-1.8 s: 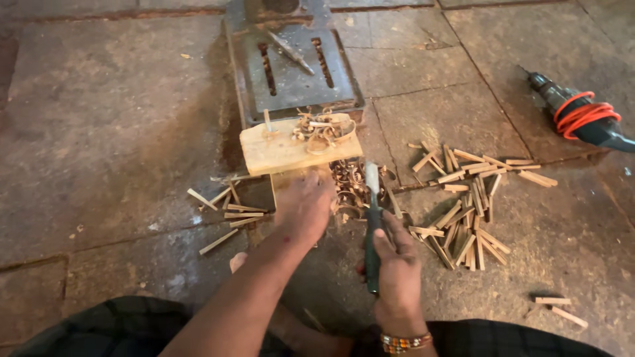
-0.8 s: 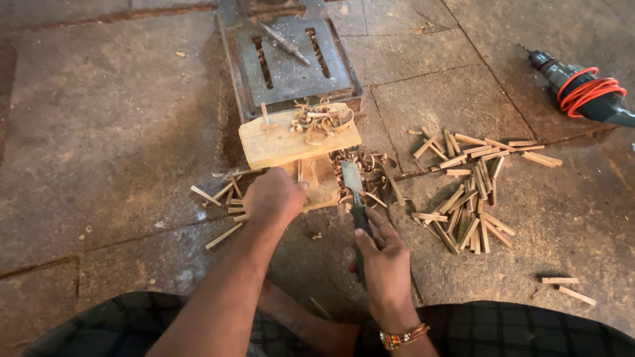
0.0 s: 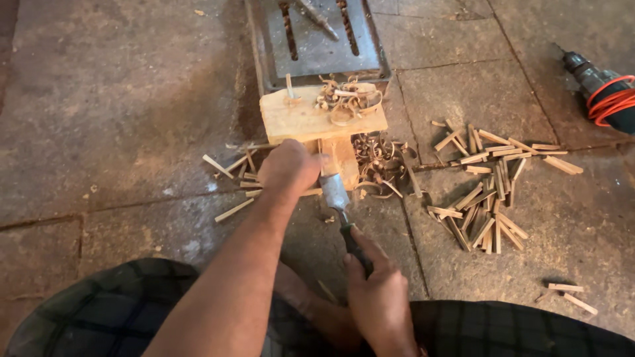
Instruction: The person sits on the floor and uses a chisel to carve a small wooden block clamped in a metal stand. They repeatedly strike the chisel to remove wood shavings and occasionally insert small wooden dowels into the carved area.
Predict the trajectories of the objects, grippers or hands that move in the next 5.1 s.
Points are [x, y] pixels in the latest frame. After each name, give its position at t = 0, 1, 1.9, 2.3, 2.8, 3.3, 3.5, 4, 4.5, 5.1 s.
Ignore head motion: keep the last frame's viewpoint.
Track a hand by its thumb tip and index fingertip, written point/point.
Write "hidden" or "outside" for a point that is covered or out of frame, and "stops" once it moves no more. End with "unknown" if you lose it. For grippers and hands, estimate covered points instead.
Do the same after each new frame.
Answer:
chisel with dark green handle: [345, 226] [366, 200] [346, 227] [340, 228] [331, 188] [359, 212] [354, 214] [348, 225] [345, 224] [332, 184]
left hand: [328, 163]/[299, 164] [330, 164]/[309, 161] [324, 163]/[301, 160] [329, 191]/[298, 177] [326, 158]/[303, 162] [325, 163]/[310, 165] [321, 161]/[304, 163] [322, 154]/[312, 156] [324, 181]/[301, 183] [310, 148]/[300, 150]
right hand: [349, 257]/[357, 232] [372, 214]/[370, 194] [351, 256]/[357, 231] [346, 258]/[350, 236] [335, 204]/[341, 184] [366, 225]/[366, 206] [360, 235]/[361, 213] [352, 250]/[358, 225] [349, 246]/[354, 221] [335, 200]/[334, 183]

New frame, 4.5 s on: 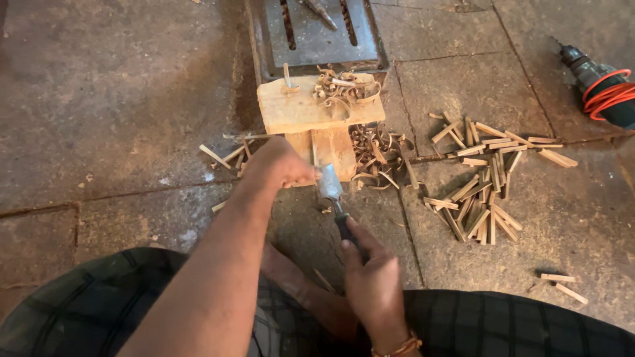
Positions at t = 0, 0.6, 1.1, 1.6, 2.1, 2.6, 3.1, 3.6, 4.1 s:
chisel with dark green handle: [340, 216] [331, 178] [360, 202] [349, 210] [333, 198] [353, 182] [343, 204] [337, 207] [357, 186]
small whittled wooden dowel: [315, 150] [313, 148] [311, 146] [311, 143] [313, 144] [308, 156] [324, 133] [257, 138] hidden
left hand: [321, 174]/[297, 176] [307, 141]/[296, 142] [323, 156]/[309, 156] [319, 145]/[300, 149] [324, 172]/[296, 170] [304, 136]/[292, 149] [323, 141]/[318, 136] [249, 123]/[238, 87] [284, 151]/[281, 138]
right hand: [345, 238]/[350, 213] [330, 192]/[331, 175] [360, 220]/[361, 202] [352, 239]/[357, 216] [337, 223]/[343, 201] [350, 205]/[351, 188] [335, 231]/[347, 212] [331, 227]/[342, 213] [421, 147]/[421, 134]

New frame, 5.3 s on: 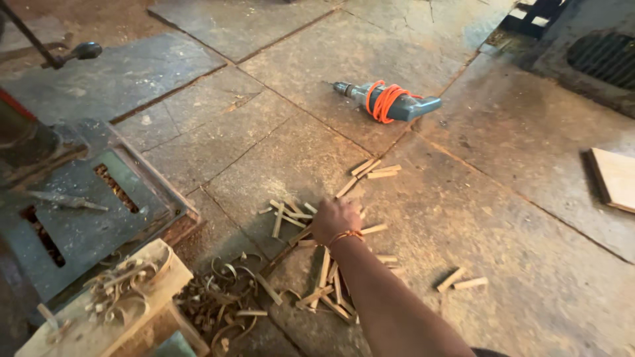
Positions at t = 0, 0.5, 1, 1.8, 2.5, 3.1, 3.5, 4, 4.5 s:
chisel with dark green handle: [179, 349] [179, 349] [179, 349] [179, 349] [179, 349] [179, 349] [179, 349] [179, 349] outside
short square wooden dowel: hidden hidden hidden hidden [262, 243] [188, 308] [188, 312] [141, 348] [146, 336]
handful of wooden sticks: [342, 213] [348, 258] stops
right hand: [319, 217]/[323, 208] [331, 187]/[339, 185] [377, 181]/[380, 152] [339, 214]/[349, 211] [265, 228]/[266, 232] [207, 272]/[213, 280] [191, 280]/[202, 294] [218, 294]/[229, 296] outside

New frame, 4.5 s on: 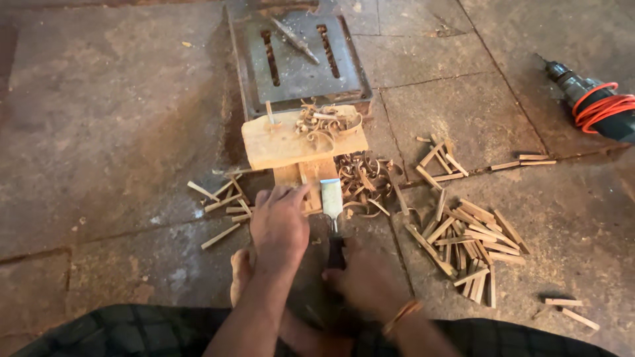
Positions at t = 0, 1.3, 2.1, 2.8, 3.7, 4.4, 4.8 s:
chisel with dark green handle: [335, 239] [333, 252] [314, 209] [339, 252] [325, 235] [336, 223] [346, 238]
left hand: [297, 211]/[310, 188] [314, 203]/[302, 204] [308, 169]/[296, 180] [314, 179]/[304, 182] [319, 195]/[297, 196] [316, 176]/[299, 178] [311, 182]/[300, 182]
right hand: [330, 277]/[343, 252] [342, 278]/[351, 247] [318, 226]/[326, 200] [352, 277]/[357, 245] [335, 266]/[341, 241] [353, 229]/[353, 205] [357, 256]/[363, 234]

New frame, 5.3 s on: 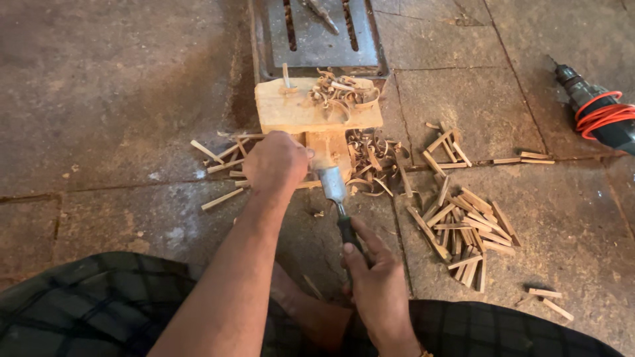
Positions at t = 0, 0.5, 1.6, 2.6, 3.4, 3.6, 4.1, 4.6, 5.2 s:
chisel with dark green handle: [343, 219] [329, 221] [358, 193] [340, 221] [334, 222] [332, 221] [319, 185] [362, 206] [341, 219]
left hand: [314, 155]/[297, 160] [314, 161]/[297, 166] [320, 156]/[304, 158] [315, 152]/[303, 155] [317, 187]/[288, 180] [318, 184]/[281, 170] [316, 162]/[291, 161] [316, 157]/[296, 159] [315, 153]/[295, 157]
right hand: [345, 248]/[354, 222] [333, 251]/[341, 224] [366, 206]/[365, 186] [344, 245]/[350, 224] [339, 250]/[342, 226] [336, 249]/[342, 227] [321, 195]/[331, 176] [366, 226]/[369, 202] [346, 246]/[351, 222]

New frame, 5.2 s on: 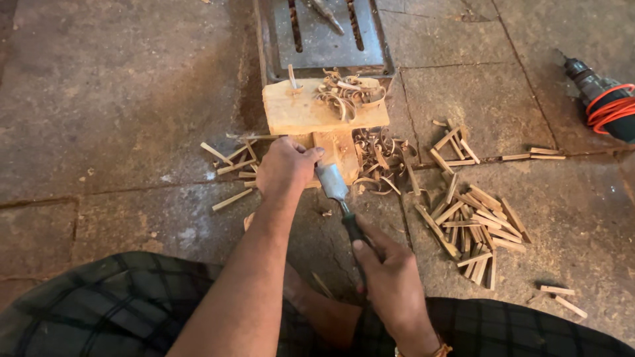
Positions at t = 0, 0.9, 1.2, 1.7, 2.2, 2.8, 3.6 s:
chisel with dark green handle: [348, 217] [329, 186] [327, 183] [360, 207] [346, 221] stops
left hand: [322, 153]/[302, 156] [325, 164]/[298, 170] [307, 143]/[293, 155] [324, 157]/[311, 158] [323, 156]/[312, 160] [323, 156]/[311, 158] [325, 176]/[300, 184]
right hand: [354, 243]/[359, 220] [333, 210]/[340, 191] [332, 199]/[334, 183] [359, 227]/[364, 209] [352, 247]/[356, 224] stops

